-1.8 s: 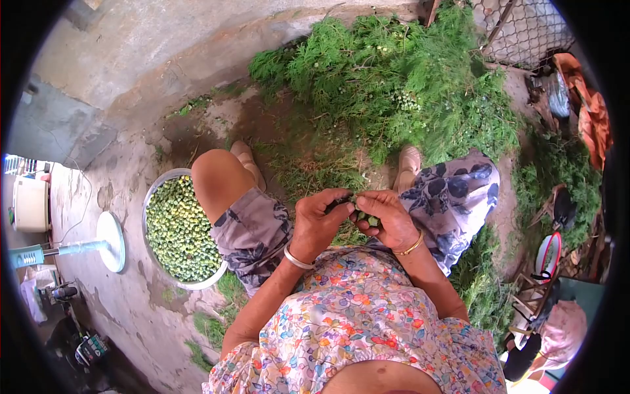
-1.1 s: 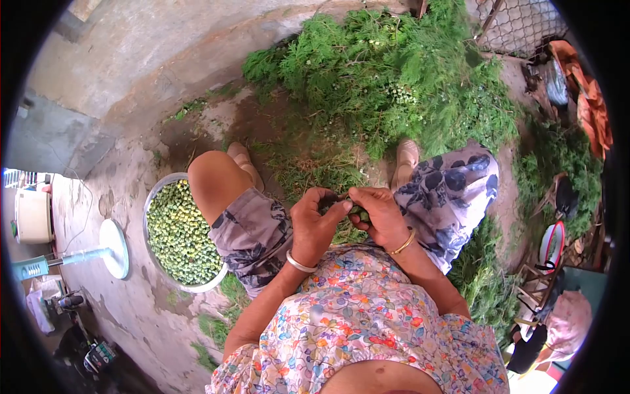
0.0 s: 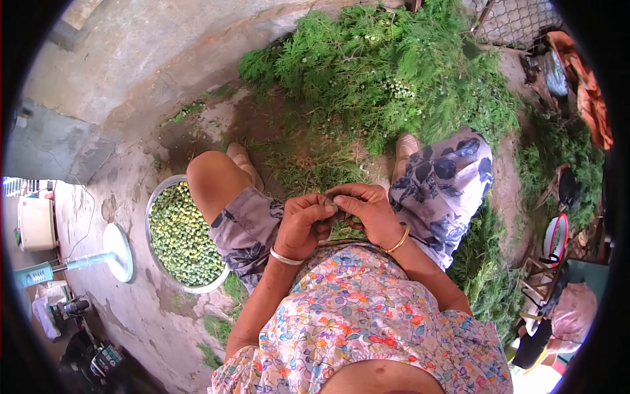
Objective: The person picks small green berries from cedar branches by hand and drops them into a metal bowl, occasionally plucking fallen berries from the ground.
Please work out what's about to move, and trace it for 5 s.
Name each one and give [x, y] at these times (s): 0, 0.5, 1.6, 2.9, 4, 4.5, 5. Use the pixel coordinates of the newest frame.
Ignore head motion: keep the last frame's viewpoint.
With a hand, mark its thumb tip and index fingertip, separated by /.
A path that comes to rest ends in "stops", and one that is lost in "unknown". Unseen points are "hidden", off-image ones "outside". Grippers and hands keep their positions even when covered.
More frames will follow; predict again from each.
left hand: [326, 205]/[326, 207] [334, 206]/[332, 211] [341, 212]/[344, 194] [320, 196]/[326, 197] [314, 203]/[322, 196] [341, 207]/[339, 196] [317, 199]/[320, 192]
right hand: [339, 196]/[332, 195] [339, 200]/[335, 202] [350, 183]/[339, 199] [344, 196]/[335, 193] [349, 186]/[340, 188] [343, 191]/[336, 194] [351, 183]/[341, 196]

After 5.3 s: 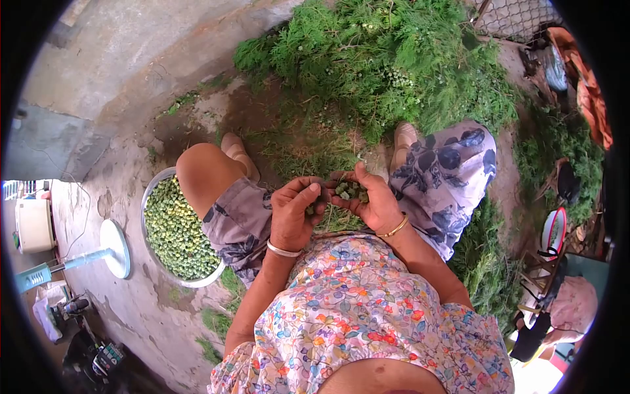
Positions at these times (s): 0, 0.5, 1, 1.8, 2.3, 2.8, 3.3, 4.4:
handful of small green cedar berries: [349, 191] [346, 191] [346, 195] [346, 202] [336, 205] [333, 196] [363, 192] hidden
small bunch of green cedar berries: [311, 208] [314, 198] [317, 189] [226, 206] hidden hidden hidden hidden
left hand: [317, 186]/[319, 186] [341, 200]/[333, 183] [325, 190]/[320, 182] [212, 210]/[218, 187] [131, 239]/[137, 235] [149, 210]/[149, 200] [347, 187]/[345, 181] [337, 186]/[337, 186]
right hand: [363, 161]/[340, 176] [356, 166]/[338, 175] [345, 180]/[338, 178] [339, 185]/[338, 190] [329, 189]/[331, 193] [355, 163]/[321, 181] [371, 160]/[348, 173] [341, 179]/[337, 182]

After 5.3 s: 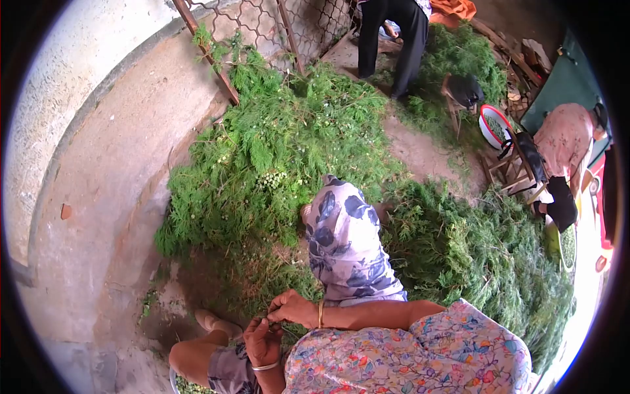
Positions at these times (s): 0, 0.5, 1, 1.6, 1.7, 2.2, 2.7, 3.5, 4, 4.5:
handful of small green cedar berries: hidden hidden hidden [276, 304] [277, 307] [279, 313] [281, 319] [269, 329] [255, 335] outside
left hand: [264, 321]/[262, 318] [262, 321]/[261, 318] [259, 321]/[259, 317] [264, 310]/[265, 306] [266, 306]/[267, 304] [280, 309]/[275, 304] [271, 319]/[272, 308] [262, 318]/[264, 313] [246, 327]/[245, 322] [178, 393]/[182, 387]
right hand: [267, 318]/[270, 317] [267, 316]/[269, 317] [266, 310]/[271, 316] [278, 268]/[256, 293] [277, 271]/[256, 297] [273, 279]/[261, 306] [263, 299]/[264, 317] [264, 311]/[267, 314] [268, 313]/[274, 312] [273, 325]/[285, 323]

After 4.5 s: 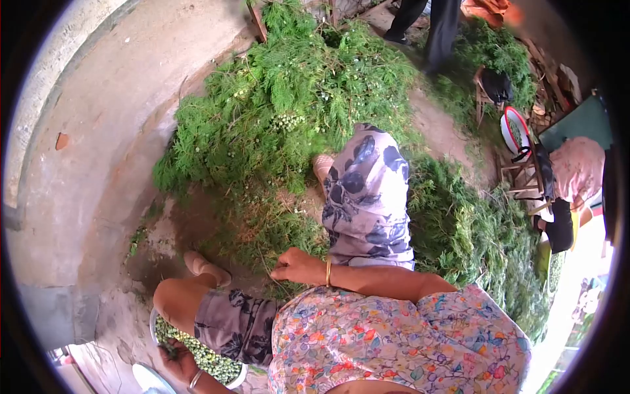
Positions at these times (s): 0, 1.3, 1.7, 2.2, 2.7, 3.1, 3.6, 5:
left hand: [158, 345]/[162, 338] [233, 176]/[231, 177] [268, 204]/[263, 198] [289, 216]/[287, 206] [285, 235]/[282, 222] [284, 206]/[284, 192] [325, 267]/[325, 248] [254, 191]/[253, 191]
right hand: [273, 275]/[285, 275] [288, 166]/[293, 161] [263, 138]/[270, 137] [266, 135]/[271, 134] [309, 84]/[305, 95] [303, 85]/[297, 99] [289, 95]/[293, 112] [267, 116]/[271, 123]

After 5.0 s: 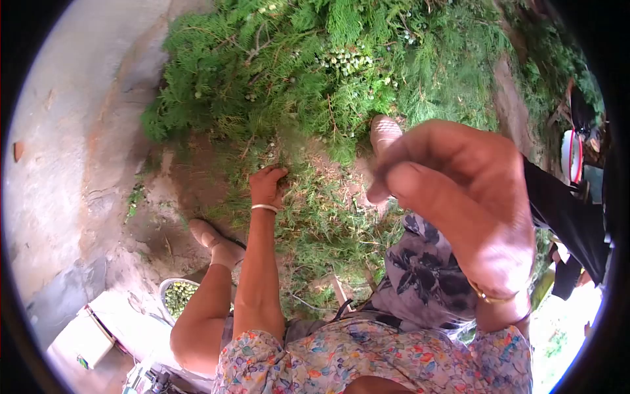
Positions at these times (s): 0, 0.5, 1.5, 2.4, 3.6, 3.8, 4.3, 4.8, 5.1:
handful of green cedar berries with sprigs: hidden [249, 223] [223, 253] [225, 259] [227, 253] [225, 253] [224, 251] [227, 252] [250, 267]
left hand: [285, 168]/[283, 166] [233, 214]/[241, 200] [210, 244]/[219, 223] [202, 255]/[227, 228] [173, 234]/[218, 217] [171, 235]/[210, 216] [165, 243]/[219, 230] [218, 253]/[225, 227] [241, 268]/[252, 234]
right hand: [392, 176]/[383, 169] [299, 218]/[297, 182] [266, 221]/[264, 204] [248, 250]/[239, 240] [253, 251]/[248, 238] [248, 253]/[247, 240] [246, 247]/[240, 229] [214, 259]/[212, 246] [239, 260]/[245, 255]

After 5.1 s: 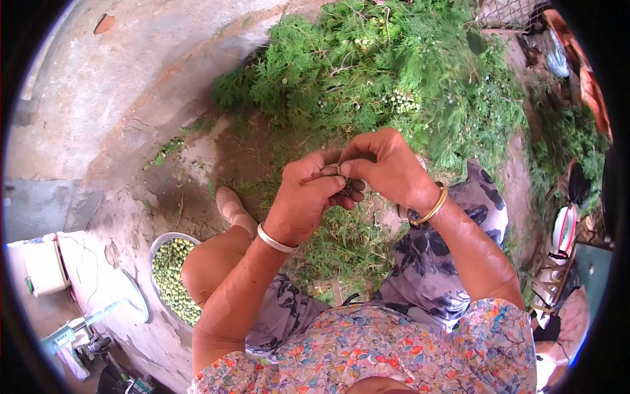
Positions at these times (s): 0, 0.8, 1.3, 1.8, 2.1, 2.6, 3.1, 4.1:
handful of green cedar berries with sprigs: [345, 181] [343, 170] [429, 149] [474, 152] [462, 142] [462, 145] [471, 147] [474, 147]
left hand: [341, 177]/[352, 161] [301, 133]/[354, 142] [315, 197]/[307, 185] [314, 173]/[312, 169] [307, 162]/[306, 161] [354, 158]/[353, 154] [363, 157]/[361, 154] [375, 162]/[373, 164]
right hand: [345, 169]/[346, 171] [343, 165]/[348, 160] [440, 137]/[424, 150] [477, 126]/[470, 146] [460, 120]/[457, 143] [458, 128]/[456, 149] [468, 133]/[463, 153] [472, 129]/[467, 152]

